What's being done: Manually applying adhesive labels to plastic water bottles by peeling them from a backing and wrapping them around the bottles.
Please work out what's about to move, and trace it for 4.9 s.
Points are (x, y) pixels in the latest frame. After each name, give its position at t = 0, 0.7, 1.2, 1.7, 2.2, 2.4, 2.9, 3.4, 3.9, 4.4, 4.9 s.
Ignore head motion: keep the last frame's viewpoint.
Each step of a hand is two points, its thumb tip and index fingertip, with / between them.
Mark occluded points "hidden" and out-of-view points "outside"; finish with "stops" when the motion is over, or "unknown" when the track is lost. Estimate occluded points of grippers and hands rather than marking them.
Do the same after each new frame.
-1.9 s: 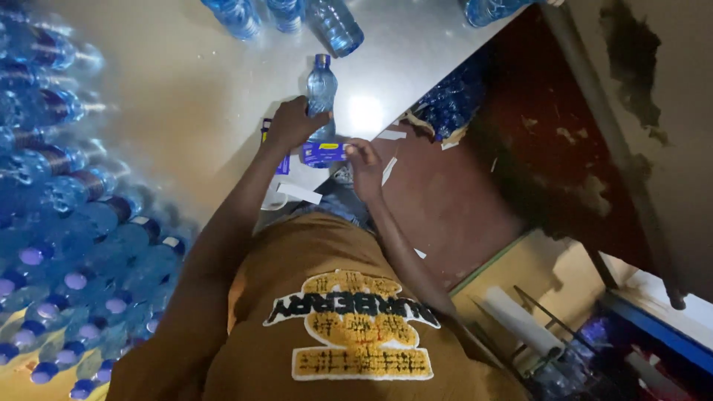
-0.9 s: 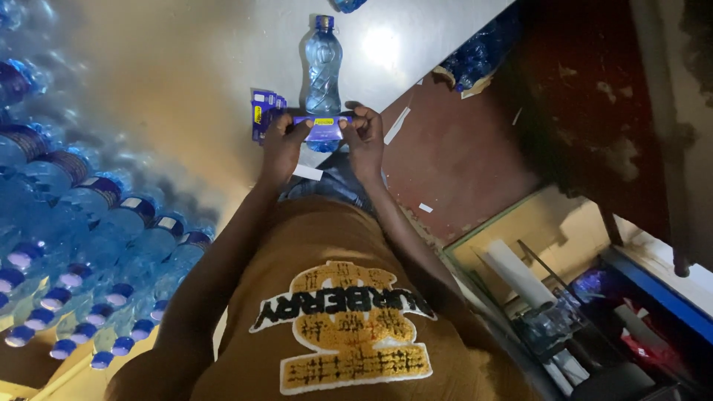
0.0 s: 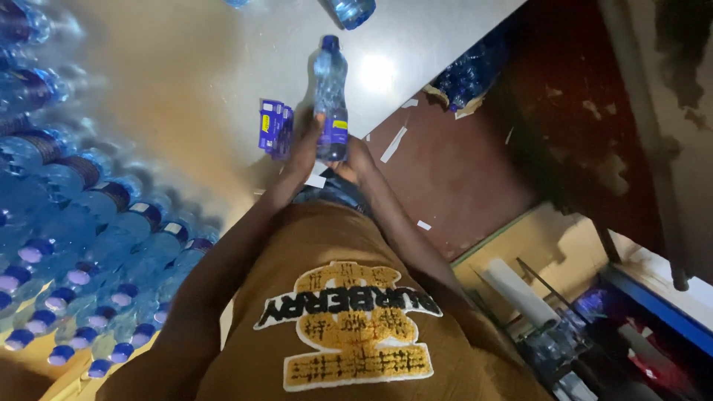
blue plastic water bottle: (331, 98) (126, 112) (9, 88) (20, 69) stops
purple adhesive label: (334, 131) (206, 114) hidden hidden hidden hidden hidden hidden hidden hidden hidden
purple adhesive label: hidden (276, 133) (276, 133) (271, 132) (300, 120) (295, 119) (317, 133) (340, 122) (376, 144) (316, 100) (403, 110)
white label backing paper: hidden hidden hidden hidden hidden hidden hidden (377, 113) (400, 138) (359, 160) hidden
left hand: (334, 102)/(329, 97) (196, 116)/(141, 104) (69, 50)/(17, 97) (106, 69)/(66, 78) (296, 110)/(304, 107) (286, 96)/(292, 95) (309, 113)/(306, 109) (328, 105)/(320, 109) (388, 146)/(380, 145) (303, 99)/(299, 92) (360, 59)/(328, 28)
right hand: (339, 124)/(325, 129) (336, 140)/(335, 136) (323, 147)/(323, 148) (275, 106)/(278, 114) (305, 115)/(302, 117) (324, 116)/(320, 104) (320, 132)/(319, 134) (390, 130)/(390, 126) (400, 145)/(391, 149) (386, 161)/(386, 151) (411, 138)/(420, 134)

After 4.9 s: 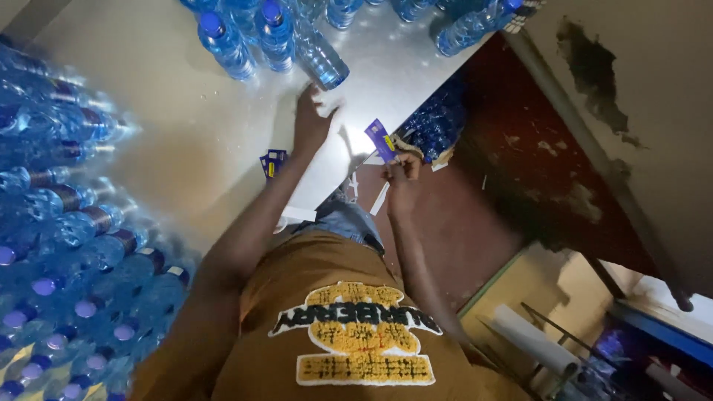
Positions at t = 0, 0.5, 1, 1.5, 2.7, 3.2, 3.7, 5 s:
blue plastic water bottle: (319, 58) (313, 96) (296, 123) (296, 123) (293, 133) (213, 141) (64, 187) (42, 179)
purple adhesive label: (381, 140) (342, 166) (313, 160) (307, 156) (311, 157) (266, 169) hidden hidden
left hand: (342, 103)/(314, 83) (331, 117)/(305, 110) (306, 158)/(297, 158) (298, 150)/(295, 154) (298, 142)/(303, 141) (260, 159)/(227, 151) (100, 168)/(70, 183) (268, 135)/(257, 125)
right hand: (391, 162)/(398, 158) (361, 159)/(364, 156) (324, 151)/(328, 149) (320, 141)/(322, 146) (320, 155)/(306, 164) (317, 175)/(314, 173) (307, 168)/(301, 179) (290, 151)/(289, 150)

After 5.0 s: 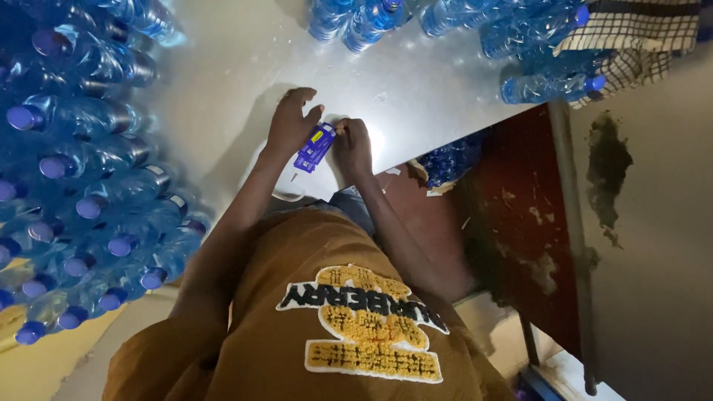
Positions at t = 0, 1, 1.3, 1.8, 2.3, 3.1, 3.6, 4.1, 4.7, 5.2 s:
blue plastic water bottle: (373, 22) (373, 22) (373, 22) (373, 22) (373, 22) (373, 22) (373, 22) (373, 22) (374, 89) (369, 101)
purple adhesive label: (319, 144) (359, 140) (343, 129) (358, 140) (374, 127) (402, 165) (361, 108) (410, 140) (365, 157) (366, 135)
white label backing paper: hidden hidden hidden hidden hidden (410, 170) (380, 192) hidden hidden hidden
left hand: (322, 104)/(314, 90) (361, 138)/(359, 137) (344, 113)/(345, 118) (359, 132)/(360, 131) (376, 129)/(369, 116) (410, 160)/(412, 160) (349, 104)/(355, 102) (382, 93)/(360, 47) (385, 95)/(371, 85) (365, 124)/(353, 133)
right hand: (337, 128)/(335, 127) (367, 123)/(362, 124) (364, 125)/(358, 124) (375, 129)/(369, 128) (377, 134)/(369, 134) (433, 168)/(422, 163) (388, 191)/(395, 181) (419, 164)/(425, 160) (387, 160)/(385, 160) (378, 136)/(382, 135)

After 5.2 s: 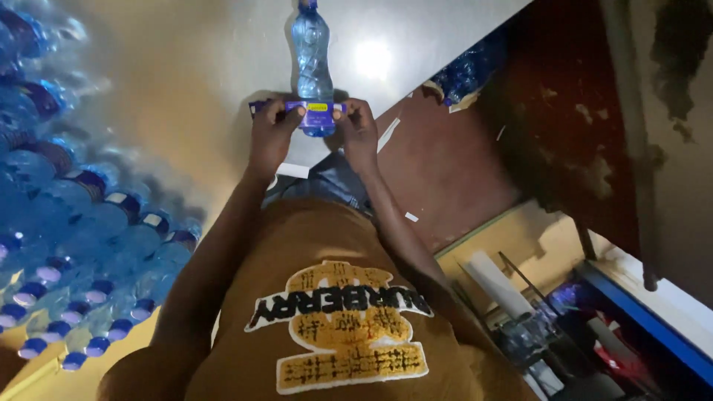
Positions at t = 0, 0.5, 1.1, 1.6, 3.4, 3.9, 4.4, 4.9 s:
blue plastic water bottle: (313, 67) (313, 67) (305, 67) (310, 75) (23, 69) stops
purple adhesive label: hidden hidden hidden hidden (269, 127) (267, 117) (288, 123) (307, 136)
left hand: (309, 106)/(301, 117) (303, 101)/(301, 116) (300, 101)/(298, 113) (304, 99)/(291, 89) (123, 101)/(116, 100) (261, 85)/(270, 80) (272, 103)/(279, 102) (298, 126)/(307, 128)
right hand: (334, 110)/(340, 106) (333, 102)/(338, 102) (332, 91)/(327, 92) (336, 104)/(322, 103) (277, 110)/(281, 105) (286, 112)/(272, 111) (314, 118)/(309, 110) (321, 129)/(313, 126)

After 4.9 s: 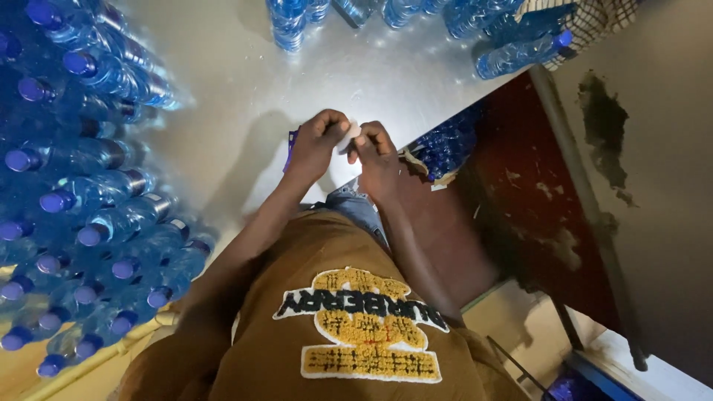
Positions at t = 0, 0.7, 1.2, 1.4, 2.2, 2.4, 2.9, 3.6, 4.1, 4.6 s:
blue plastic water bottle: (401, 11) (401, 11) (401, 11) (401, 11) (401, 11) (401, 11) (401, 11) (373, 80) (350, 110) (350, 110)
purple adhesive label: (349, 136) (362, 123) (369, 134) (373, 153) (378, 137) (367, 98) (405, 120) (370, 144) (354, 142) (352, 142)
white label backing paper: hidden hidden (373, 144) (410, 144) (404, 159) (386, 192) hidden hidden hidden hidden
left hand: (346, 124)/(351, 128) (363, 126)/(354, 126) (361, 126)/(358, 132) (365, 146)/(361, 146) (372, 127)/(375, 125) (355, 109)/(354, 104) (391, 147)/(386, 94) (392, 85)/(370, 82) (352, 134)/(341, 137) (344, 134)/(339, 139)
right hand: (359, 133)/(353, 131) (364, 133)/(357, 137) (382, 147)/(379, 147) (420, 150)/(422, 149) (426, 159)/(417, 157) (401, 175)/(395, 180) (410, 142)/(417, 141) (392, 144)/(394, 143) (369, 141)/(372, 143) (366, 134)/(369, 138)

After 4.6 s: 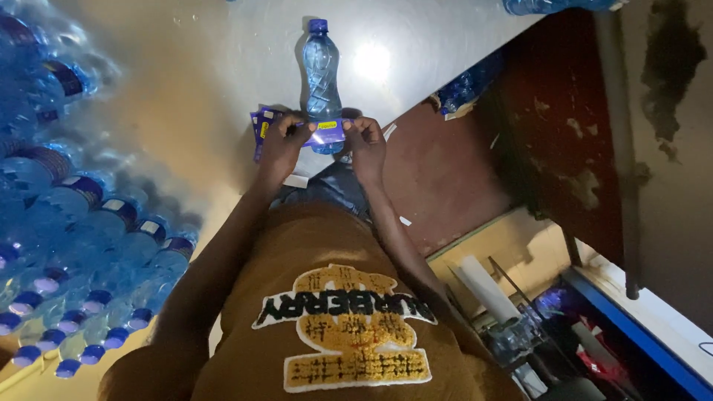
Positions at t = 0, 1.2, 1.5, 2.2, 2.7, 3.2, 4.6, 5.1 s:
blue plastic water bottle: (322, 85) (316, 88) (321, 103) (108, 167) (30, 166) stops
purple adhesive label: (326, 131) (323, 126) (328, 131) (154, 131) hidden hidden hidden hidden
purple adhesive label: hidden hidden hidden (267, 140) (267, 140) (270, 135) (323, 152) (374, 167)
left hand: (316, 122)/(313, 123) (308, 119)/(306, 114) (327, 119)/(321, 101) (164, 143)/(116, 152) (92, 137)/(44, 162) (178, 152)/(142, 154) (328, 150)/(313, 141) (376, 180)/(367, 147)
right hand: (342, 123)/(347, 126) (342, 106)/(332, 108) (327, 130)/(318, 129) (330, 144)/(331, 141) (312, 146)/(313, 141) (279, 121)/(282, 112) (328, 167)/(321, 171) (411, 164)/(403, 164)

